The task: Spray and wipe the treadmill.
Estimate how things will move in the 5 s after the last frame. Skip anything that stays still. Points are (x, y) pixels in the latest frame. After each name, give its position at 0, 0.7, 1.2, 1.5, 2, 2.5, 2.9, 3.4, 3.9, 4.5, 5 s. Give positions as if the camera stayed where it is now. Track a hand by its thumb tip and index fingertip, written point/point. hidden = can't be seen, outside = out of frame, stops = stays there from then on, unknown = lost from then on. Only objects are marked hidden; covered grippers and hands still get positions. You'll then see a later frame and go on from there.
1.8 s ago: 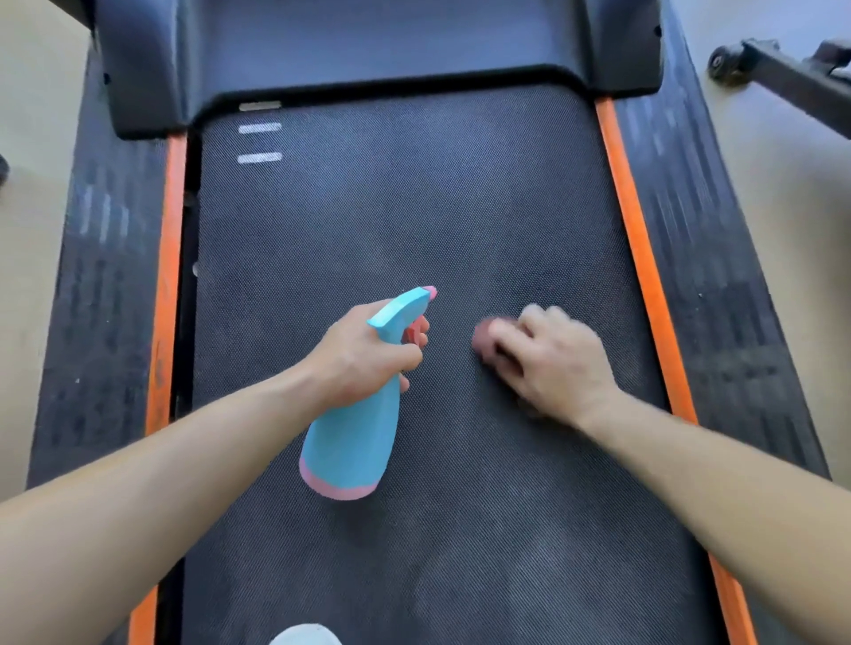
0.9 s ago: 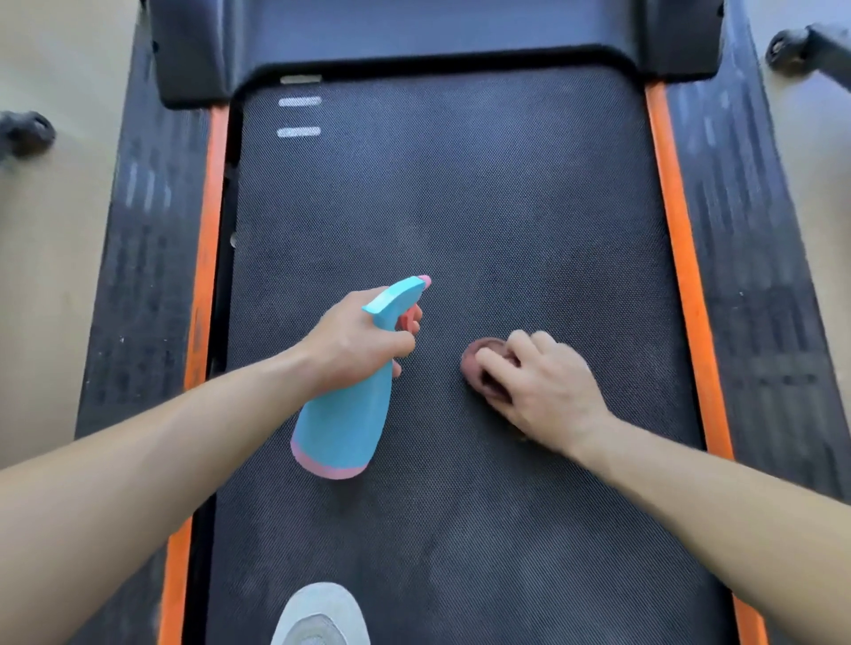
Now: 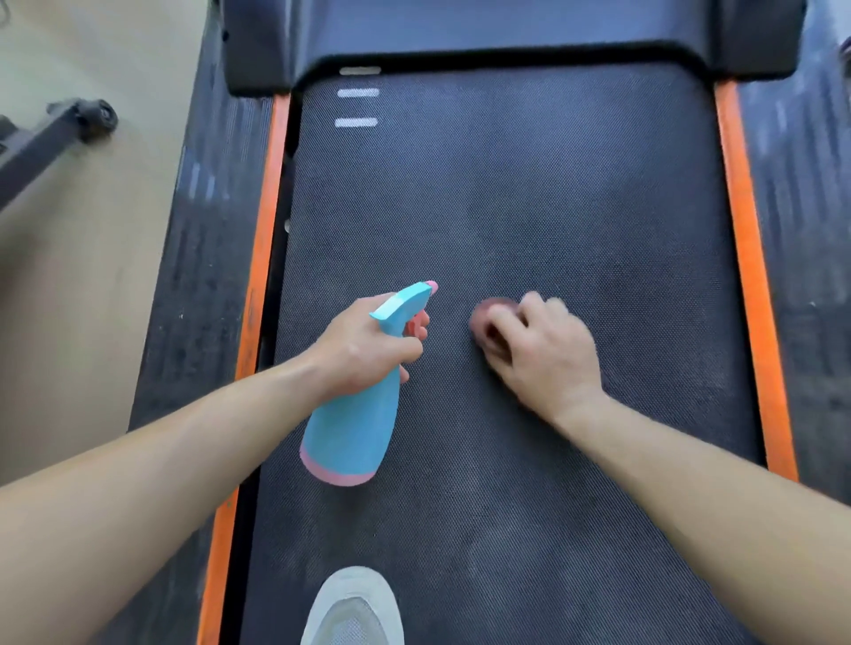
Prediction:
blue spray bottle: (359, 402) (353, 400) (327, 398) (304, 412) (278, 445) (251, 463) (243, 461) (230, 469) (201, 496) (182, 486) (161, 491)
brown cleaning cloth: (492, 328) (470, 314) (443, 335) (419, 327) (400, 348) (375, 350) (371, 288) (368, 287) (326, 315) (311, 405) (296, 407)
left hand: (415, 348)/(427, 315) (398, 345)/(411, 325) (368, 342)/(389, 303) (345, 354)/(369, 311) (314, 378)/(333, 339) (290, 391)/(307, 345) (276, 392)/(295, 344) (259, 397)/(276, 329) (234, 419)/(245, 352) (208, 410)/(220, 348) (185, 418)/(201, 351)
right hand: (487, 337)/(504, 317) (466, 320)/(482, 299) (437, 334)/(452, 316) (414, 325)/(433, 311) (394, 352)/(412, 336) (371, 353)/(387, 336) (363, 290)/(383, 273) (355, 287)/(375, 270) (316, 320)/(335, 305) (310, 420)/(320, 395) (298, 421)/(306, 397)

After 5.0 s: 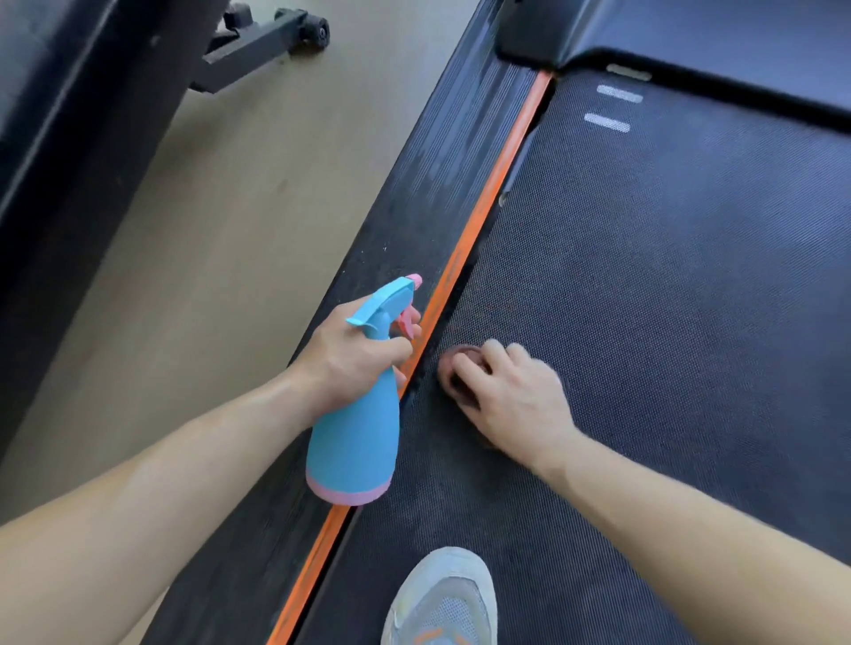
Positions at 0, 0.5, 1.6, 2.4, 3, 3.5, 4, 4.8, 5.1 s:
blue spray bottle: (360, 410) (379, 397) (363, 400) (388, 433) (470, 426) (603, 425) (760, 462) (754, 456) (757, 465)
brown cleaning cloth: (459, 376) (464, 382) (474, 339) (509, 391) (611, 329) (774, 404) outside outside outside
left hand: (405, 351)/(429, 293) (417, 339)/(446, 280) (409, 346)/(443, 306) (432, 373)/(471, 309) (524, 371)/(570, 320) (675, 390)/(734, 349) (843, 451)/outside (841, 447)/outside (850, 458)/outside
right hand: (456, 390)/(471, 371) (469, 399)/(477, 374) (474, 345)/(488, 325) (509, 397)/(526, 381) (602, 332)/(628, 323) (769, 403)/(802, 399) outside outside outside

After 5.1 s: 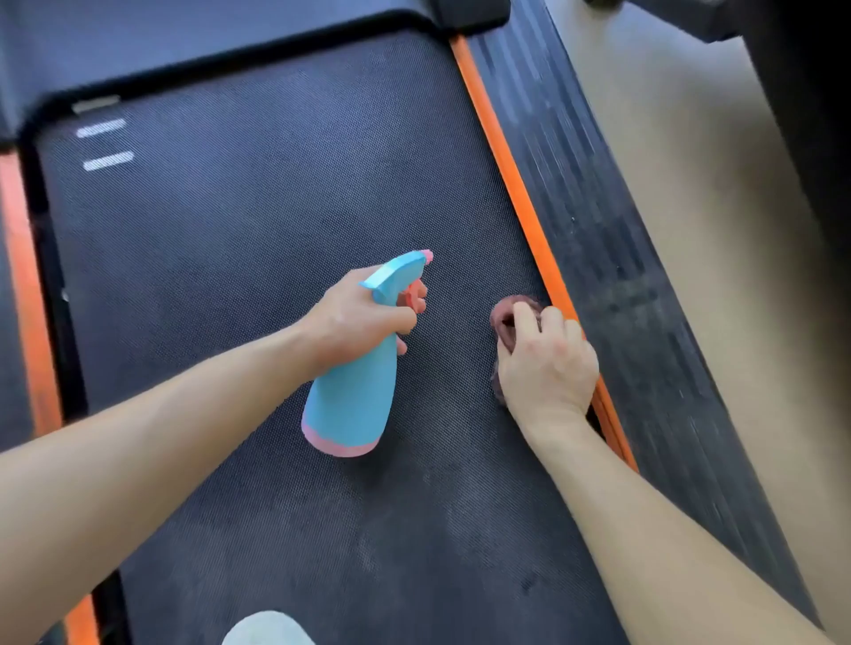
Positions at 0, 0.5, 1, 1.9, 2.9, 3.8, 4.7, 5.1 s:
blue spray bottle: (359, 371) (350, 482) (298, 538) (324, 401) (273, 446) (346, 393) (318, 442) (281, 472)
brown cleaning cloth: (507, 328) (504, 460) (503, 430) (443, 352) (424, 394) (488, 298) (453, 324) (409, 359)
left hand: (403, 318)/(428, 276) (406, 435)/(422, 410) (357, 488)/(377, 457) (372, 351)/(400, 305) (321, 391)/(346, 343) (400, 346)/(416, 323) (364, 389)/(388, 351) (324, 415)/(349, 376)
right hand: (505, 344)/(524, 323) (495, 475)/(521, 446) (493, 437)/(521, 411) (444, 369)/(457, 341) (422, 400)/(437, 375) (493, 306)/(510, 287) (454, 334)/(471, 307) (415, 364)/(426, 339)

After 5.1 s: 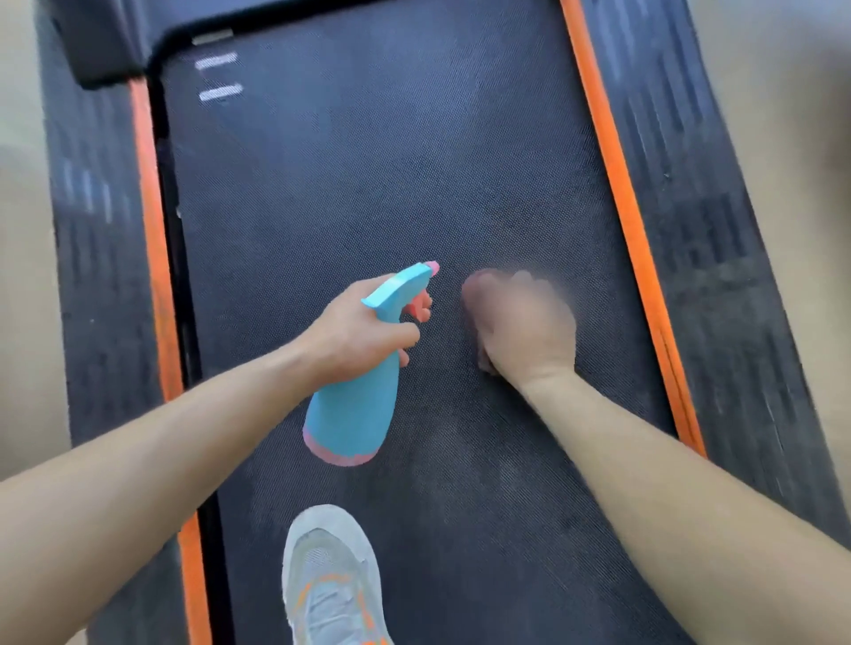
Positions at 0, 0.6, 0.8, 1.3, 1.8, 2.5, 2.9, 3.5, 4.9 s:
blue spray bottle: (362, 380) (283, 518) (285, 544) (319, 627) outside outside outside outside outside
brown cleaning cloth: (479, 303) (434, 386) (439, 387) (446, 449) (445, 521) (365, 528) (339, 449) (327, 541) (326, 541)
left hand: (403, 335)/(428, 304) (327, 458)/(354, 401) (319, 495)/(347, 429) (348, 573)/(364, 519) outside/(365, 573) (278, 604)/(292, 526) (266, 605)/(263, 543) (226, 605)/(223, 526) outside/(230, 627)
right hand: (484, 309)/(497, 286) (446, 399)/(443, 371) (445, 393)/(446, 368) (439, 455)/(456, 432) (441, 527)/(453, 498) (366, 542)/(371, 516) (334, 452)/(347, 433) (330, 551)/(330, 522) (326, 549)/(333, 517)

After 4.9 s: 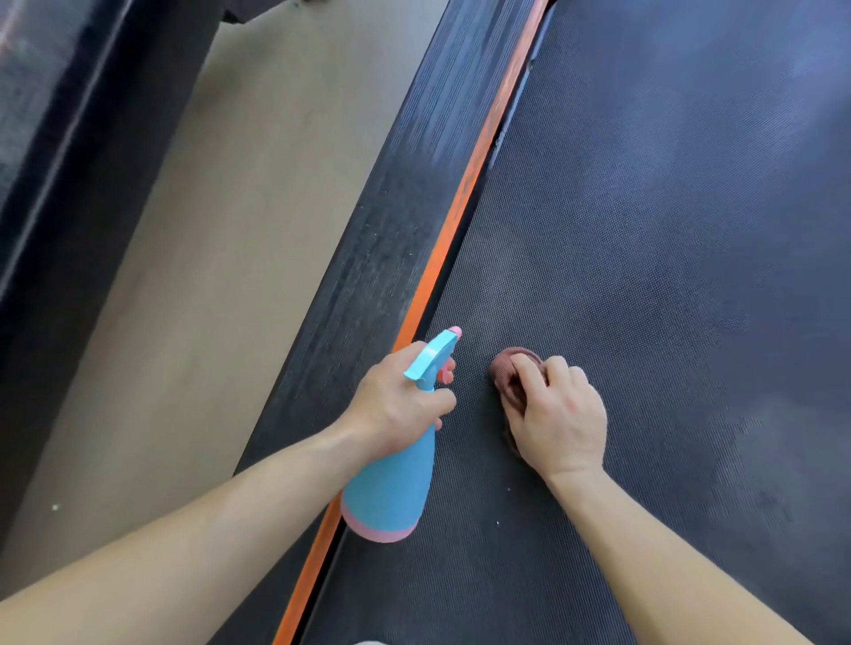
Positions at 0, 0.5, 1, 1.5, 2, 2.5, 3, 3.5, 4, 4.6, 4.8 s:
blue spray bottle: (396, 455) (370, 476) (375, 432) (374, 408) (374, 398) (383, 401) (399, 421) (428, 414) (484, 427) (565, 447) (584, 448)
brown cleaning cloth: (511, 383) (511, 253) (471, 314) (466, 319) (459, 358) (471, 346) (501, 345) (551, 358) (603, 359) (752, 359) (705, 461)
left hand: (444, 399)/(453, 376) (415, 418)/(442, 362) (415, 372)/(441, 316) (416, 345)/(437, 287) (413, 338)/(434, 286) (425, 339)/(443, 287) (442, 364)/(465, 323) (479, 364)/(488, 333) (545, 386)/(550, 350) (628, 413)/(672, 367) (648, 417)/(701, 371)
right hand: (509, 388)/(527, 368) (504, 239)/(528, 227) (467, 314)/(479, 296) (464, 323)/(477, 307) (459, 368)/(466, 346) (465, 344)/(481, 327) (499, 346)/(518, 330) (547, 351)/(566, 343) (594, 360)/(616, 347) (747, 352)/(775, 350) (695, 467)/(724, 454)

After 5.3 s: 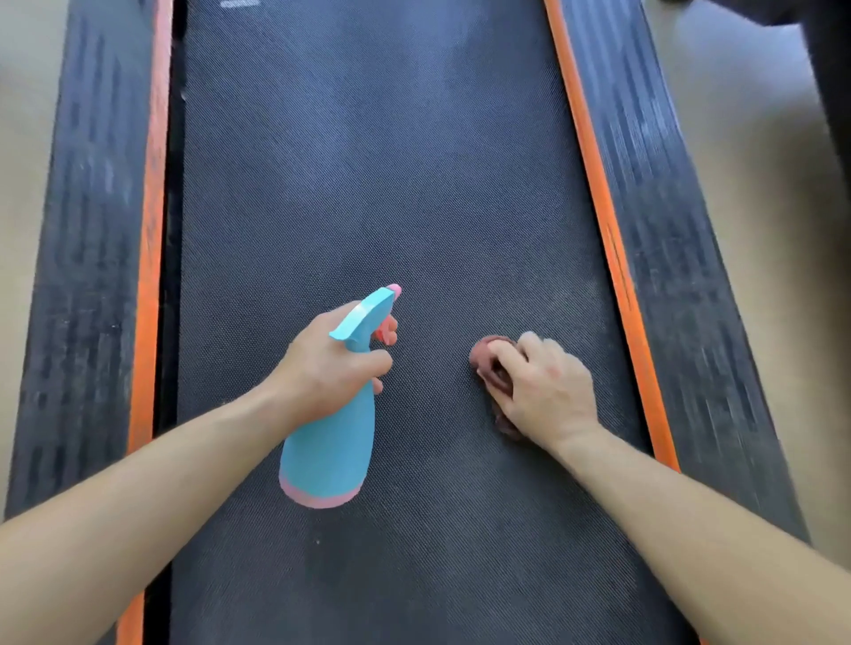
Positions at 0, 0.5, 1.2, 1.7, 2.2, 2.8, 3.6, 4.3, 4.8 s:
blue spray bottle: (335, 418) (344, 424) (358, 425) (429, 382) (455, 366) (446, 369) (448, 389) (436, 450) (399, 501)
brown cleaning cloth: (493, 372) (460, 393) (486, 286) (543, 286) (564, 269) (575, 313) (582, 327) (549, 478) (534, 503)
left hand: (381, 358)/(411, 302) (391, 369)/(413, 323) (408, 371)/(435, 322) (482, 337)/(499, 309) (502, 320)/(532, 268) (490, 320)/(518, 265) (501, 343)/(533, 304) (508, 423)/(520, 391) (468, 473)/(477, 463)
right hand: (490, 377)/(506, 357) (454, 395)/(469, 378) (477, 284)/(499, 271) (545, 285)/(567, 275) (582, 271)/(590, 265) (586, 325)/(599, 315) (596, 324)/(606, 317) (541, 482)/(570, 464) (523, 516)/(554, 486)

